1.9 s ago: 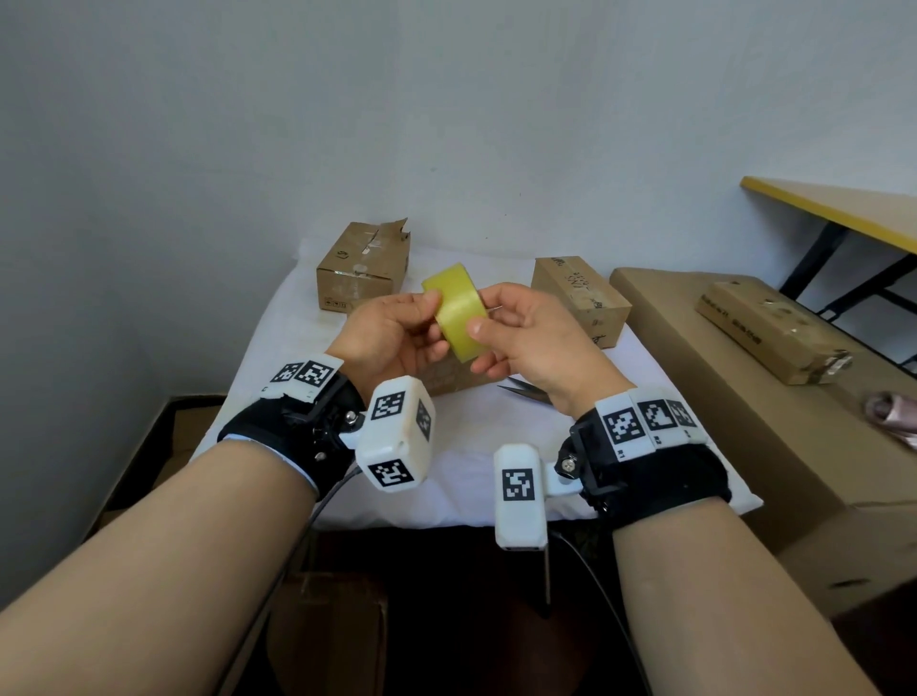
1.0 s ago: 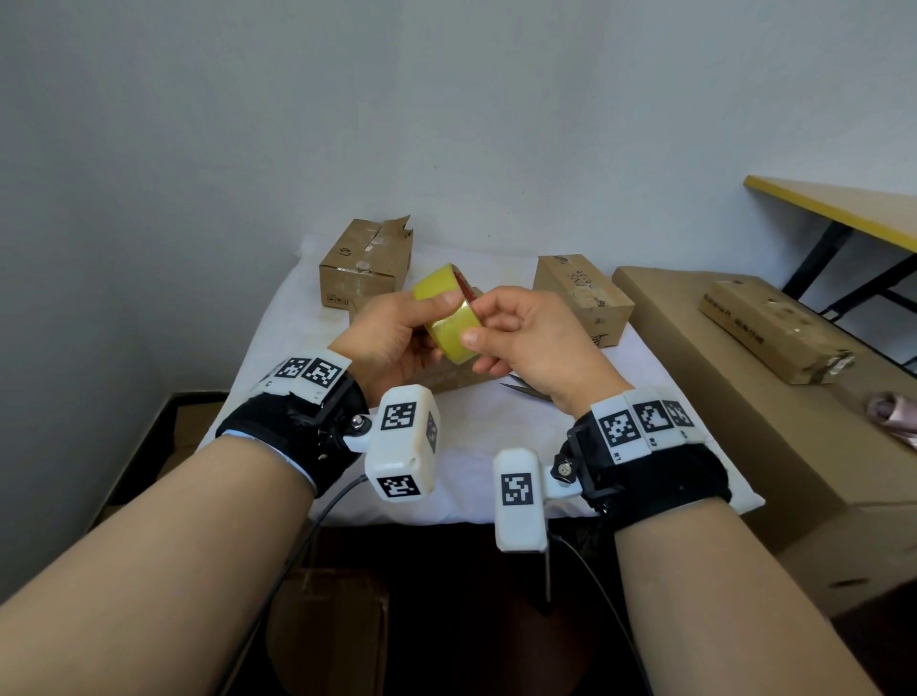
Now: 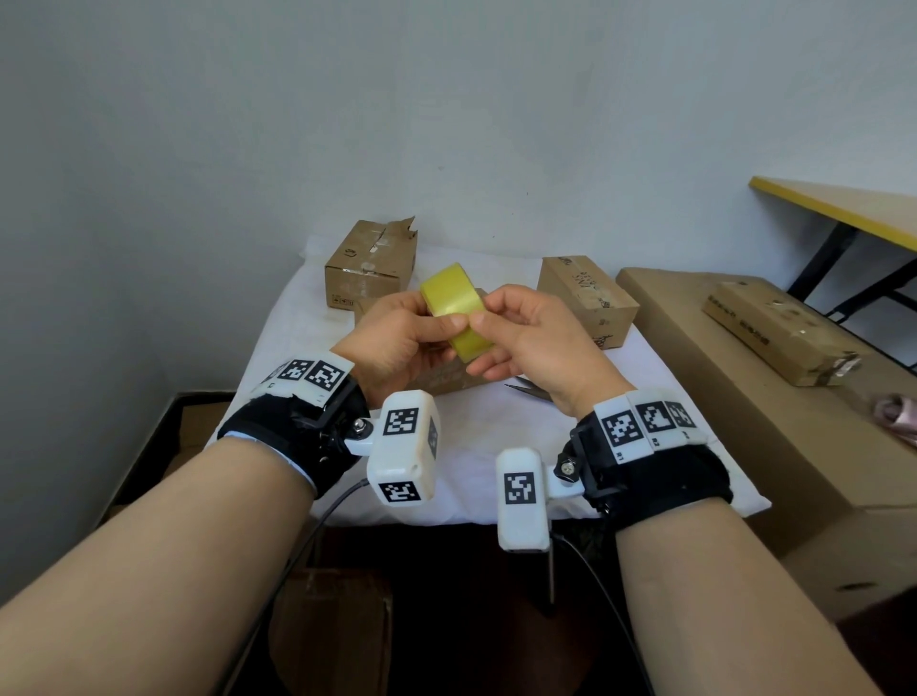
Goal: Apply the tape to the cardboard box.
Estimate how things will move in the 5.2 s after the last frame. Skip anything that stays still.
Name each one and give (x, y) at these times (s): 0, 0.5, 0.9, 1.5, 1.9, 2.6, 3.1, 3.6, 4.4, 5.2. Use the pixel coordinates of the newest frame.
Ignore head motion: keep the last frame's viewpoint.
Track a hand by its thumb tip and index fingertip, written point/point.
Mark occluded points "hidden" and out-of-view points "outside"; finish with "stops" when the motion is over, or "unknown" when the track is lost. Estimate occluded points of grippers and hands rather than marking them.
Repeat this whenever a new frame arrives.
yellowish tape roll: (457, 309) (465, 306) (466, 308) (470, 307) (470, 309) (472, 308) (473, 303) (481, 323) (489, 330) (484, 303)
left hand: (463, 321)/(473, 310) (468, 327)/(469, 313) (475, 332)/(473, 319) (470, 332)/(476, 315) (472, 328)/(479, 317) (476, 331)/(479, 323) (460, 311)/(440, 301) (477, 309)/(466, 298) (469, 316)/(471, 316) (460, 284)/(458, 282)
right hand: (470, 316)/(473, 324) (492, 307)/(475, 316) (485, 309)/(481, 317) (494, 310)/(481, 317) (495, 304)/(483, 316) (503, 298)/(485, 312) (487, 322)/(474, 304) (480, 333)/(473, 322) (485, 332)/(487, 300) (471, 319)/(483, 259)

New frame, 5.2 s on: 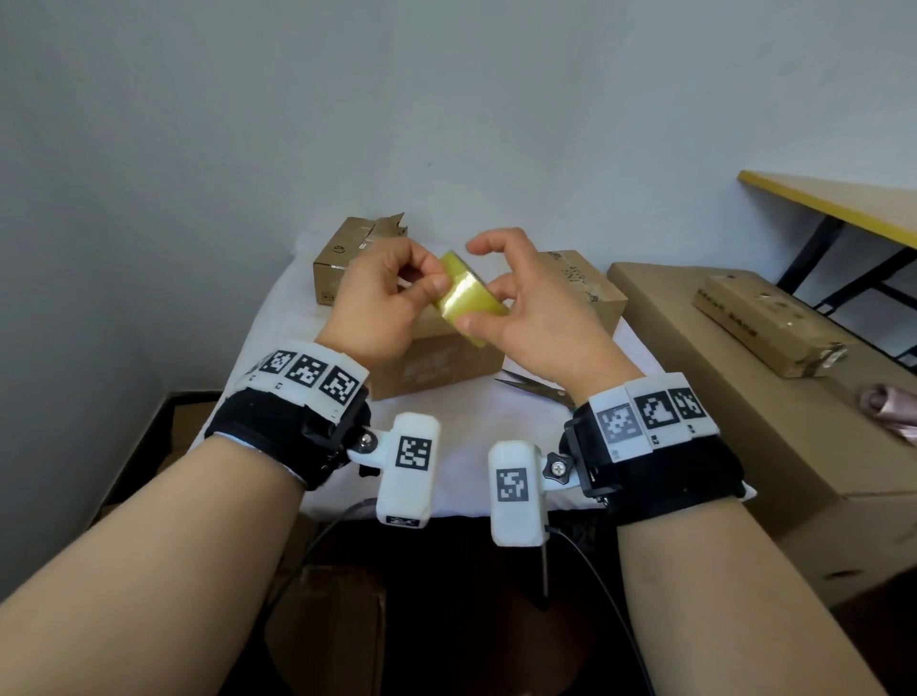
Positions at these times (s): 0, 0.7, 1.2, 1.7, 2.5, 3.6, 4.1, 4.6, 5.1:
yellowish tape roll: (470, 297) (488, 340) (494, 382) (489, 383) (479, 386) (454, 412) (447, 412) (443, 413) (439, 413)
cardboard box with barcode on top: (430, 350) (430, 350) (430, 350) (417, 342) (412, 346) (408, 340) stops
left hand: (446, 278)/(444, 276) (416, 269)/(412, 268) (390, 327)/(380, 225) (398, 369)/(382, 298) (405, 350)/(391, 312) (388, 347)/(396, 306) (368, 328)/(390, 299) (388, 309)/(390, 294) (396, 329)/(392, 297)
right hand: (458, 313)/(468, 252) (452, 303)/(468, 272) (456, 318)/(466, 327) (452, 323)/(463, 327) (447, 324)/(447, 332) (413, 358)/(427, 358) (409, 358)/(422, 363) (405, 359)/(419, 363) (402, 360)/(417, 363)

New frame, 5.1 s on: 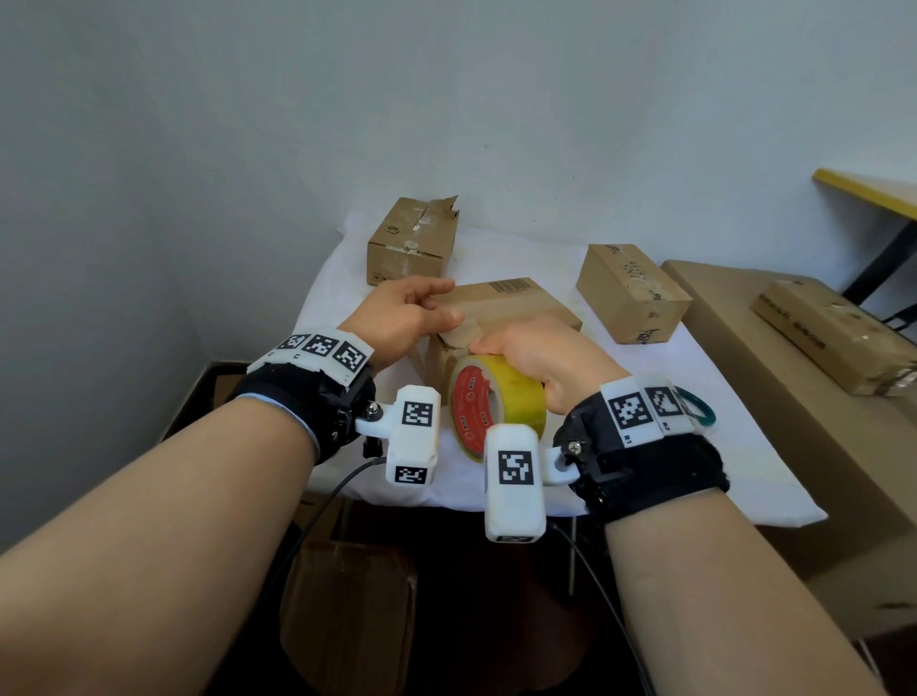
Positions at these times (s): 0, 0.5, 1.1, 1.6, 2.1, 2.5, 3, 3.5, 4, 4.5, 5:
left hand: (458, 315)/(453, 282) (456, 330)/(450, 283) (456, 334)/(451, 280) (448, 334)/(449, 276) (478, 324)/(451, 278) (463, 318)/(434, 240) (455, 317)/(421, 270) (452, 307)/(421, 281) (456, 345)/(426, 288) (452, 326)/(421, 275) (489, 320)/(430, 277)

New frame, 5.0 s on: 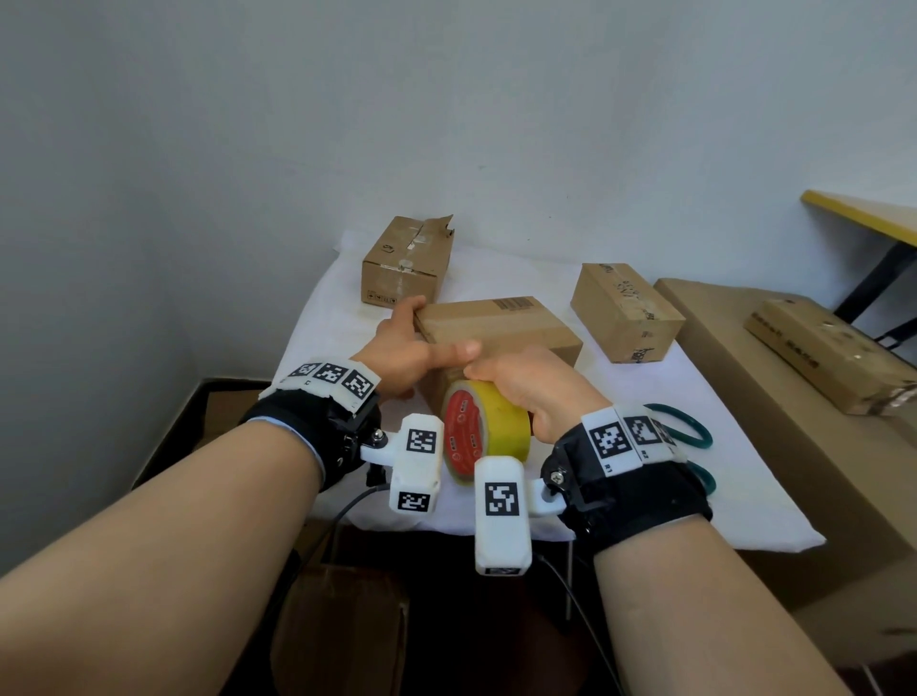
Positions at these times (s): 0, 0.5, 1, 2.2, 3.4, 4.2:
yellowish tape roll: (484, 429) (483, 431) (478, 428) (477, 422) (472, 407) (438, 388)
cardboard box with barcode on top: (496, 344) (496, 345) (496, 346) (513, 344) (521, 336) (504, 340)
left hand: (482, 342)/(424, 297) (478, 348)/(427, 303) (466, 316)/(428, 307) (460, 311)/(429, 300) (489, 367)/(484, 381) (454, 353)/(452, 361)
right hand: (461, 371)/(473, 375) (463, 369)/(474, 374) (471, 374)/(475, 377) (483, 362)/(482, 375) (516, 374)/(502, 381) (523, 350)/(522, 312)

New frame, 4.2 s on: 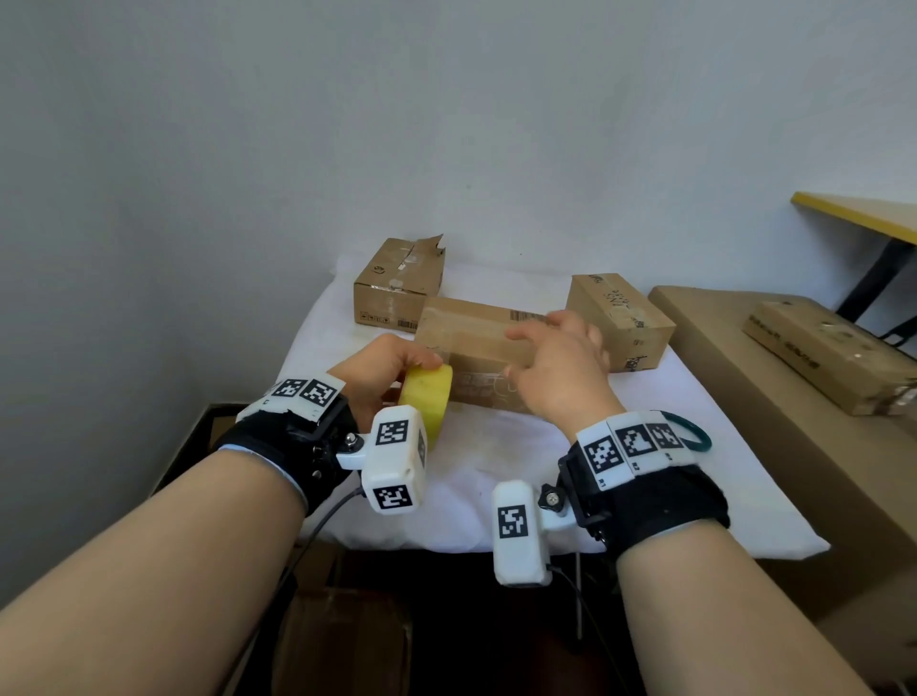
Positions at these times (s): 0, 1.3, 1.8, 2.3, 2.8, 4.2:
left hand: (439, 368)/(440, 376) (432, 374)/(447, 395) (434, 374)/(454, 382) (438, 366)/(449, 376) (433, 371)/(440, 380) (442, 367)/(449, 386)
right hand: (509, 363)/(508, 326) (479, 376)/(422, 330) (443, 346)/(432, 320) (430, 347)/(426, 329) (427, 351)/(427, 325) (417, 348)/(431, 315)

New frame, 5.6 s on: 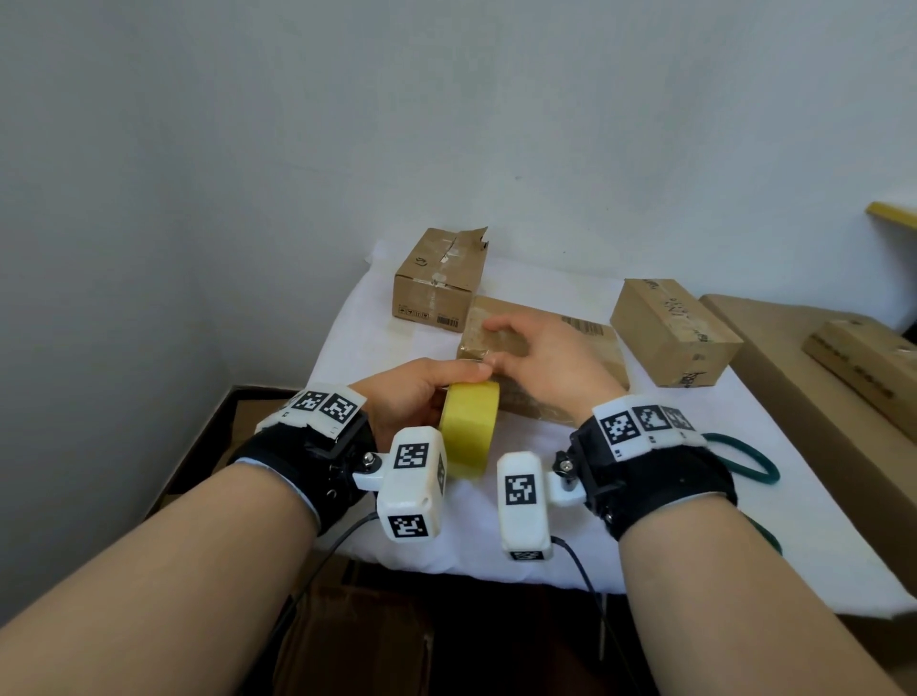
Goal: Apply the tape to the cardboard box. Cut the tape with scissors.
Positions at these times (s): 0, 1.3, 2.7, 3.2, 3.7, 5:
green-handled scissors: (736, 468) (696, 468) hidden (632, 451) (594, 413) (550, 390)
left hand: (497, 376)/(495, 392) (509, 369)/(511, 394) (530, 402)/(489, 403) (518, 415)/(519, 409) (507, 404)/(490, 377) (503, 407)/(522, 383)
right hand: (481, 356)/(482, 320) (709, 465)/(721, 472) unknown

